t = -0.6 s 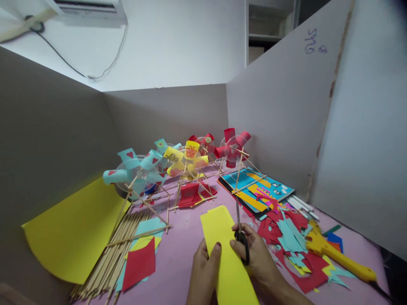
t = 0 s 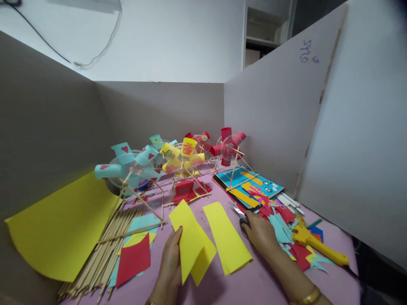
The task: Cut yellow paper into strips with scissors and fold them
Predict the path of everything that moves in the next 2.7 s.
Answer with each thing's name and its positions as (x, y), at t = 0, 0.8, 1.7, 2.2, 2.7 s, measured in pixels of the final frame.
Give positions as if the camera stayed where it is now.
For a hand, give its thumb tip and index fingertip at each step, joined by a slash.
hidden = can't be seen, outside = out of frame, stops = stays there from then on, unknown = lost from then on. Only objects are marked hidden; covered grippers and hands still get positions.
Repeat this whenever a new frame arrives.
black-handled scissors: (242, 217) (245, 228) stops
folded yellow paper strip: (192, 241) (191, 242) (202, 247) (212, 240) (207, 231)
folded yellow paper strip: (226, 236) (223, 235) (221, 236) (220, 227) (221, 219)
left hand: (187, 229)/(189, 227) (185, 229)/(185, 225) (194, 228)/(197, 227) (208, 235)/(211, 237) unknown
right hand: (246, 224)/(244, 218) (231, 242)/(237, 234) (221, 242)/(229, 244) (217, 247)/(210, 238) (225, 228)/(211, 236)

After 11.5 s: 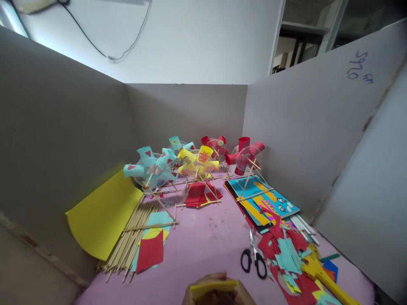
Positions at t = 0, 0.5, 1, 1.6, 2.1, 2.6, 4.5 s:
folded yellow paper strip: hidden hidden (196, 246) (190, 232) (190, 235) (192, 241) (217, 265)
small yellow paper piece: hidden hidden hidden (205, 202) (205, 212) (212, 237) hidden

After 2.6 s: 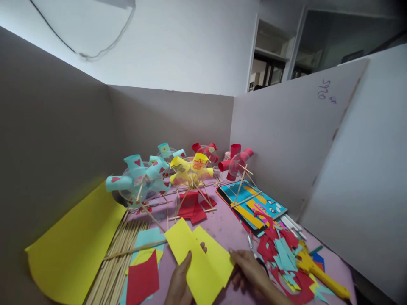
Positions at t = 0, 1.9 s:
folded yellow paper strip: (193, 261) (227, 283)
left hand: (195, 253)/(202, 247) outside/(238, 300)
right hand: (227, 254)/(231, 266) outside/(220, 299)

